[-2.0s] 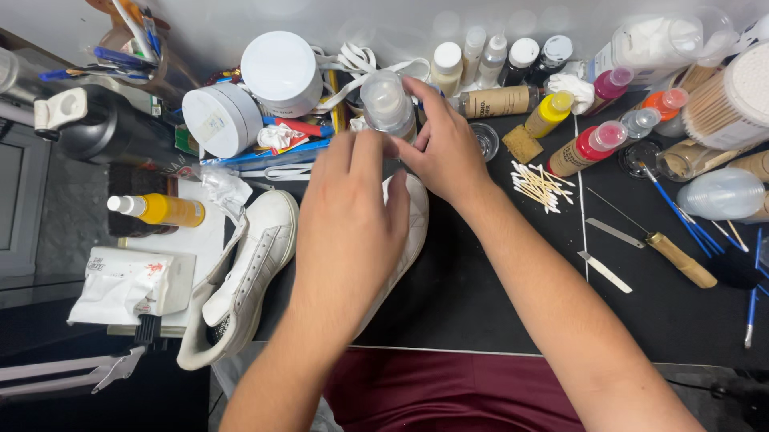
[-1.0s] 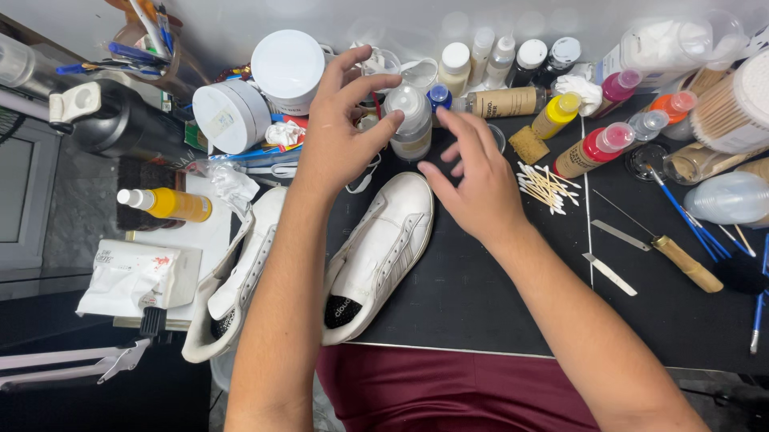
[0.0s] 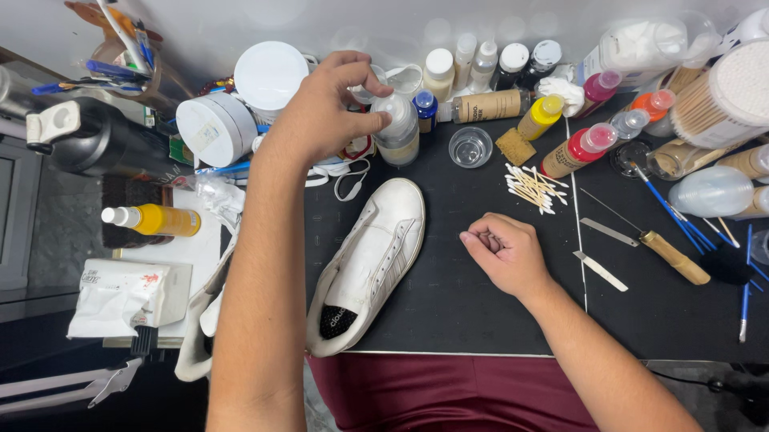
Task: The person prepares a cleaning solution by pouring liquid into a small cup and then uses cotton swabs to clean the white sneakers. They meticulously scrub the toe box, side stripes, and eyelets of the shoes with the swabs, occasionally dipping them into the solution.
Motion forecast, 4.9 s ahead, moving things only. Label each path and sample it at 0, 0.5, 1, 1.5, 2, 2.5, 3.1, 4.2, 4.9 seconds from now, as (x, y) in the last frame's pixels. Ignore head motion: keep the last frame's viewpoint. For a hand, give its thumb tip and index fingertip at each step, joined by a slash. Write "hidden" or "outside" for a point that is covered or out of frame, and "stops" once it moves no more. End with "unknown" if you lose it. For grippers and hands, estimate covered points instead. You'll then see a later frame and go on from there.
white striped sneaker: (368, 263) (368, 263) (368, 263) (368, 263) (368, 263) (368, 263) (368, 263) (364, 271) (402, 280)
wooden cotton swab: hidden hidden hidden hidden hidden (498, 197) (496, 200) (494, 207) (505, 216)
left hand: (388, 123)/(381, 96) (388, 123)/(383, 96) (386, 123)/(381, 96) (383, 124)/(379, 97) (379, 122)/(381, 94) (378, 114)/(386, 84) (387, 109)/(387, 77) (345, 270)/(333, 254) (359, 286)/(382, 242)
right hand: (465, 235)/(472, 240) (481, 230)/(487, 232) (538, 203)/(553, 201) (540, 196)/(542, 187) (538, 194)/(542, 188) (501, 204)/(503, 193) (502, 205)/(499, 196) (491, 215)/(497, 205) (501, 221)/(508, 216)

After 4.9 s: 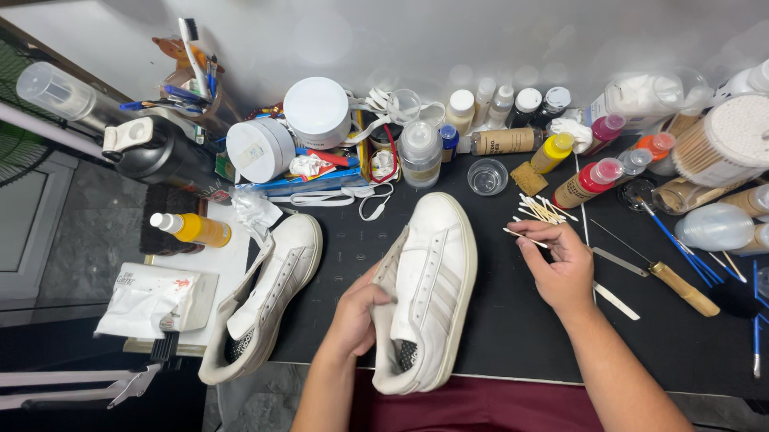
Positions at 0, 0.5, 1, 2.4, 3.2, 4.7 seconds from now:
white striped sneaker: (425, 294) (424, 316) (430, 278) (454, 283) (454, 283) (441, 290)
wooden cotton swab: (525, 238) (514, 194) (496, 170) (460, 196) (454, 205) (464, 199)
left hand: (385, 296)/(406, 257) (380, 277)/(424, 257) (407, 219)/(460, 217) (421, 234)/(460, 232) (425, 232)/(463, 223) (417, 232)/(463, 235)
right hand: (521, 242)/(528, 238) (519, 200)/(519, 192) (497, 173)/(494, 161) (466, 202)/(467, 190) (470, 205)/(467, 194) (476, 214)/(471, 199)

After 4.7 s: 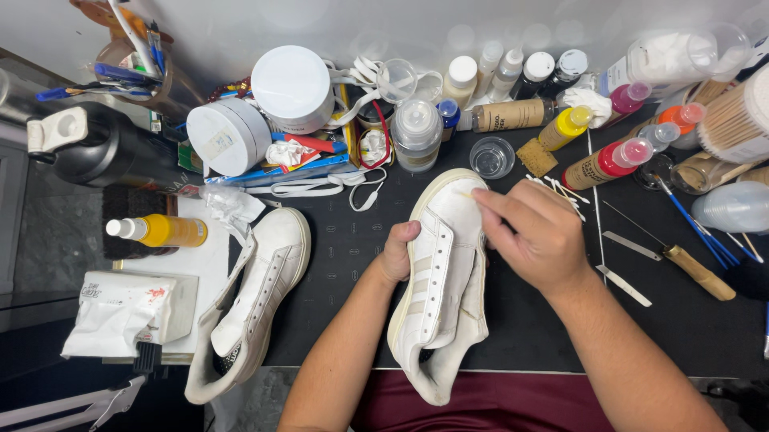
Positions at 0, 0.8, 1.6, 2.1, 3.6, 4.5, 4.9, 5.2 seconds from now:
white striped sneaker: (440, 284) (444, 285) (433, 283) (423, 283) (437, 284) stops
wooden cotton swab: (469, 196) (472, 199) (524, 181) (504, 168) (490, 206) (483, 198) (479, 199) (467, 212)
left hand: (413, 224)/(462, 222) (422, 224)/(460, 233) (398, 215)/(482, 196) (386, 213)/(474, 200) (409, 232)/(459, 169) (417, 238)/(456, 168) (421, 240)/(456, 169) (427, 244)/(457, 170)
right hand: (482, 211)/(478, 196) (478, 215)/(478, 204) (523, 184)/(527, 177) (505, 172)/(510, 166) (489, 214)/(487, 203) (480, 204)/(480, 194) (473, 208)/(474, 197) (476, 210)/(476, 199)

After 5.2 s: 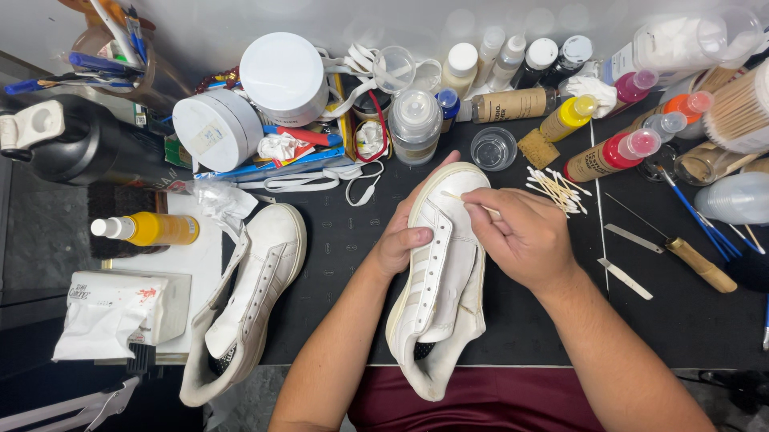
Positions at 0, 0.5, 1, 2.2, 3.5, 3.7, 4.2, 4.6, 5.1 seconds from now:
white striped sneaker: (437, 278) (438, 278) (439, 278) (439, 280) (429, 271) (429, 273) (431, 271) (473, 277) (482, 273)
wooden cotton swab: (466, 202) (461, 200) (462, 196) (502, 199) (511, 149) (517, 151) (516, 201) (492, 233) (463, 245)
left hand: (426, 236)/(455, 157) (430, 235)/(454, 156) (433, 236)/(455, 156) (422, 238)/(460, 158) (381, 217)/(433, 143) (376, 210)/(432, 148) (396, 278)/(410, 173) (441, 319)/(422, 194) (466, 314)/(428, 220)
right hand: (475, 199)/(476, 188) (475, 202)/(478, 194) (474, 203)/(477, 195) (502, 198)/(503, 190) (510, 149)/(511, 148) (515, 152)/(518, 149) (524, 203)/(518, 195) (498, 239)/(498, 235) (463, 252)/(464, 238)

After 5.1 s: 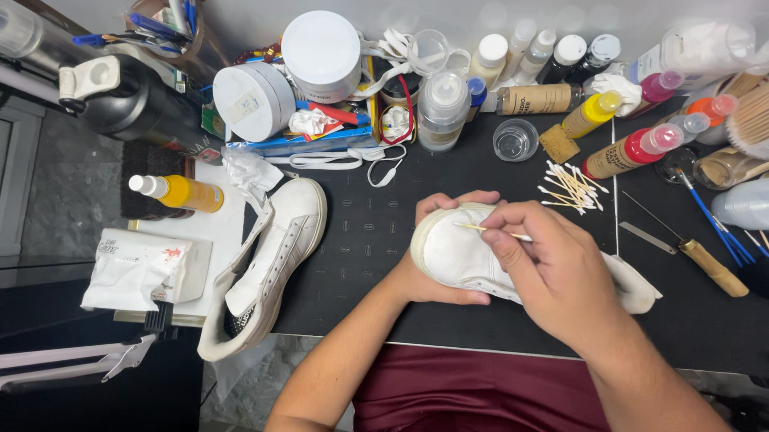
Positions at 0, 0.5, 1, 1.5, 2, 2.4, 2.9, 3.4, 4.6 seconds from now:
wooden cotton swab: (490, 230) (473, 241) (452, 247) (454, 241) (453, 239) (448, 248) (446, 252) (446, 242) (465, 235)
left hand: (485, 301)/(455, 205) (485, 306)/(465, 206) (484, 306)/(466, 208) (484, 306)/(467, 209) (485, 308)/(469, 211) (484, 307)/(469, 210) (483, 306)/(468, 213) (483, 306)/(468, 211) (482, 307)/(473, 209)
right hand: (490, 237)/(492, 224) (473, 248)/(477, 232) (469, 257)/(468, 239) (468, 252)/(470, 238) (466, 255)/(468, 241) (464, 255)/(468, 242) (461, 261)/(464, 249) (458, 258)/(464, 246) (474, 249)/(480, 241)

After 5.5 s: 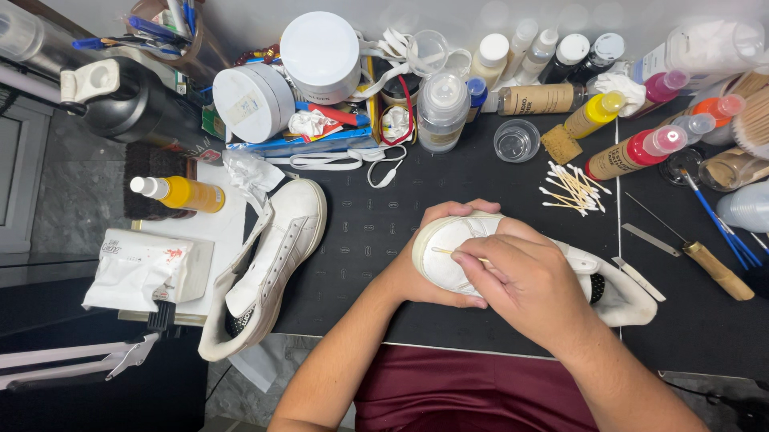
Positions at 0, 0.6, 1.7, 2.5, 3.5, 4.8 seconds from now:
white striped sneaker: (500, 264) (524, 255) (507, 257) stops
wooden cotton swab: (454, 252) (522, 143) (469, 226) (452, 231) (446, 232) (441, 246)
left hand: (480, 308)/(467, 207) (482, 293)/(467, 188) (483, 293)/(470, 181) (483, 298)/(466, 174) stops
right hand: (466, 258)/(470, 246) (530, 144)/(536, 141) (475, 234)/(475, 223) (463, 239)/(467, 226) (455, 247)/(458, 233) (454, 257)/(460, 245)

